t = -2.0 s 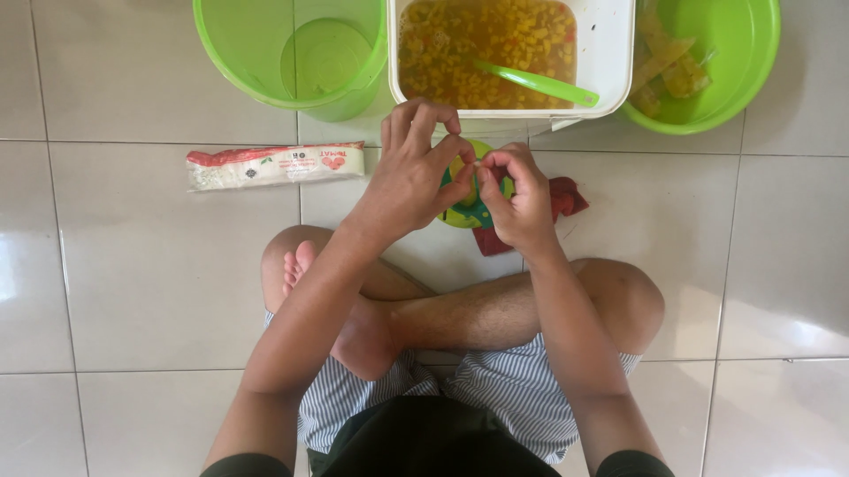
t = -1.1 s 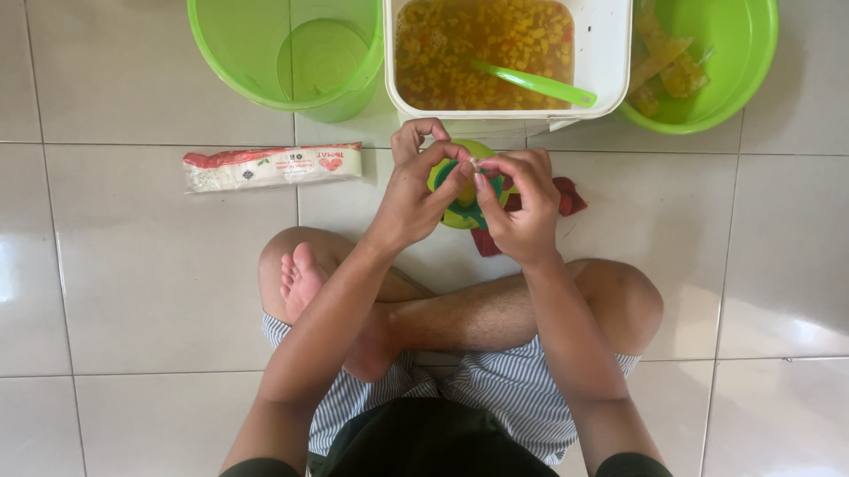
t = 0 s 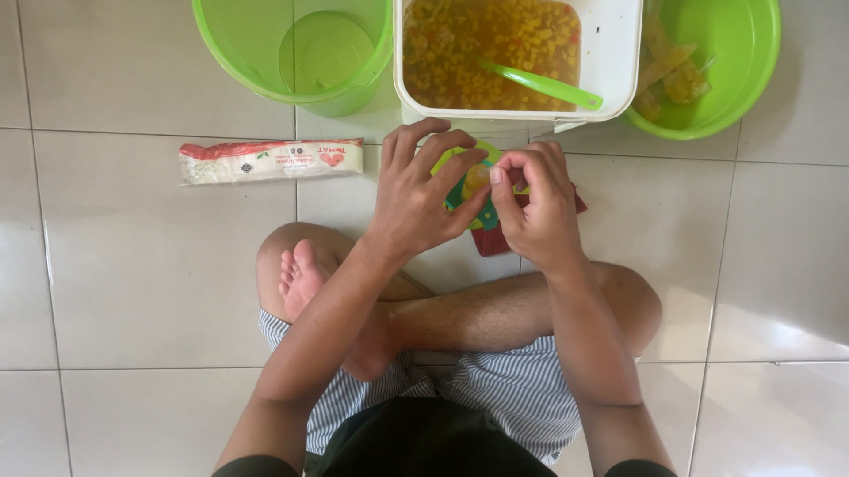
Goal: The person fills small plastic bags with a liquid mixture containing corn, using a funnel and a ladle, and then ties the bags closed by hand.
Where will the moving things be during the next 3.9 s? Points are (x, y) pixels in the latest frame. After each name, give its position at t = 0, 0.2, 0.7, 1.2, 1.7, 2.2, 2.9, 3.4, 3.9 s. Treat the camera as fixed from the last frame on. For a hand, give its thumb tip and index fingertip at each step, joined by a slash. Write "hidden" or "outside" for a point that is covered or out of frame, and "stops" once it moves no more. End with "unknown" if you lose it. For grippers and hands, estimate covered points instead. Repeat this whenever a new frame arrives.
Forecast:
small plastic bag filled with yellow corn mixture: (478, 179) (479, 181) (483, 178) (481, 181) hidden hidden hidden (588, 141) (777, 28)
left hand: (484, 173)/(482, 163) (479, 170)/(482, 166) (477, 172)/(487, 158) (488, 175)/(490, 171) (493, 176)/(487, 178) (500, 173)/(494, 175) (494, 178)/(498, 165) (412, 189)/(382, 134) (342, 180)/(350, 154)
right hand: (491, 172)/(496, 174) (485, 170)/(490, 172) (495, 171)/(497, 174) (477, 170)/(498, 172) (485, 166)/(502, 180) (492, 162)/(507, 187) (498, 170)/(497, 203) (785, 104)/(773, 108) (789, 1)/(782, 9)

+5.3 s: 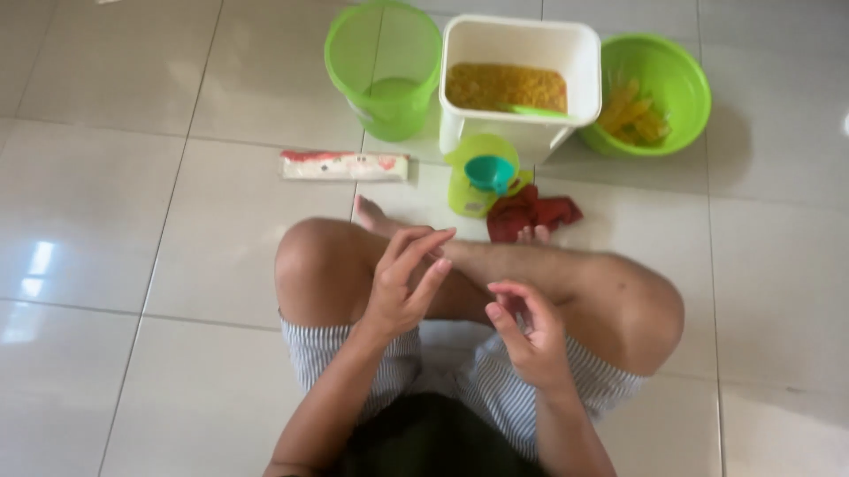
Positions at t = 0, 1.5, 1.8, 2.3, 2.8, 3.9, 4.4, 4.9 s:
red and white packet of plastic bags: (345, 166) (345, 166) (345, 166) (345, 166) (315, 161) (333, 150) (377, 199) (376, 227)
left hand: (448, 260)/(451, 229) (314, 187)/(293, 174) (330, 255)/(323, 237) (340, 259)/(337, 241) (297, 230)/(291, 218) (340, 228)/(355, 208) (396, 289)/(403, 260) (399, 283)/(407, 273)
right hand: (491, 304)/(491, 285) (513, 231)/(515, 228) (529, 235)/(525, 234) (510, 236)/(507, 233) (524, 231)/(524, 225) (369, 250)/(378, 206) (404, 276)/(408, 269) (422, 282)/(428, 263)

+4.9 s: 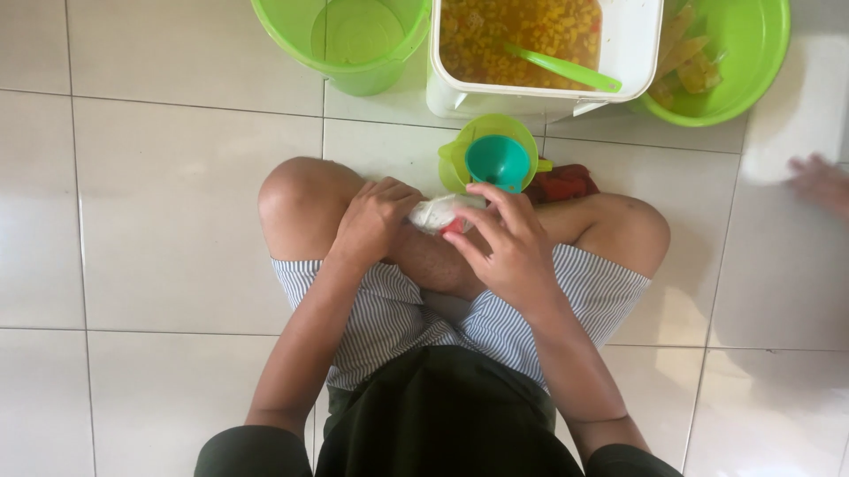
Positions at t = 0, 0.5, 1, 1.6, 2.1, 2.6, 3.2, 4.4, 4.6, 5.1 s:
red and white packet of plastic bags: (435, 216) (427, 219) (427, 220) (430, 213) (432, 212) (431, 209) (430, 209) (265, 131) (297, 123) (323, 132)
bunch of empty translucent plastic bags: hidden hidden hidden (452, 210) (453, 205) (454, 201) (464, 213) (431, 131) (375, 125) (331, 106)
left hand: (408, 215)/(419, 205) (410, 209)/(421, 203) (411, 208)/(420, 203) (415, 218)/(419, 202) (416, 218)/(419, 200) (416, 220)/(418, 197) (412, 221)/(418, 199) (261, 113)/(261, 117) (287, 111)/(300, 115) (280, 150)/(290, 165)
right hand: (445, 231)/(457, 208) (441, 244)/(445, 242) (444, 235)/(456, 225) (454, 220)/(450, 212) (459, 211)/(451, 205) (460, 208)/(453, 206) (456, 209)/(448, 198) (432, 124)/(440, 118) (389, 104)/(395, 103) (335, 89)/(334, 89)

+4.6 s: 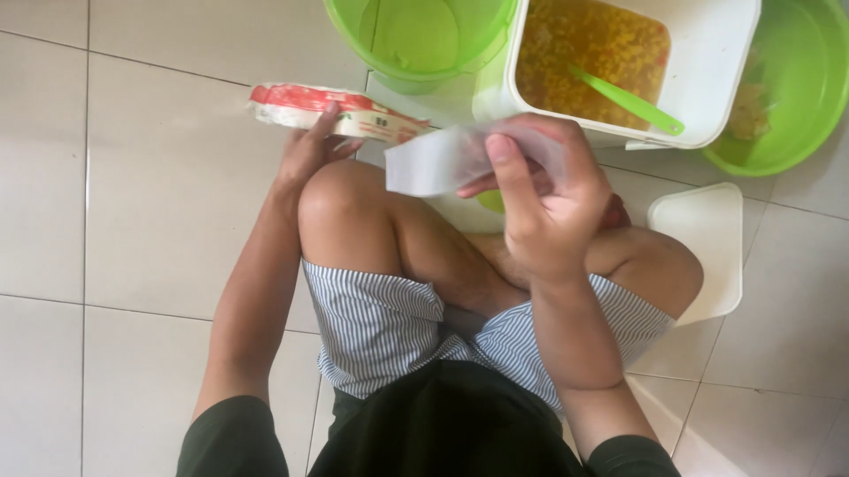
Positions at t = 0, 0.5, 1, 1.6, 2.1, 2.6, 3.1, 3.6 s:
red and white packet of plastic bags: (340, 113) (361, 123) stops
bunch of empty translucent plastic bags: (471, 155) (395, 110) (383, 131) (372, 127) stops
single empty clear plastic bag: hidden hidden hidden hidden hidden (480, 173) (558, 250) (585, 339)
left hand: (338, 103)/(347, 106) (320, 141)/(325, 156) (341, 150)/(325, 121) (283, 141)/(247, 109) (250, 169)/(231, 156) (452, 176)/(445, 161) (493, 252)/(486, 245) (598, 349)/(590, 335)
right hand: (500, 141)/(502, 138) (406, 95)/(404, 94) (417, 124)/(426, 137) (426, 126)/(435, 109) (412, 132)/(412, 115) (515, 173)/(512, 181) (652, 255)/(645, 265) (556, 365)/(568, 304)

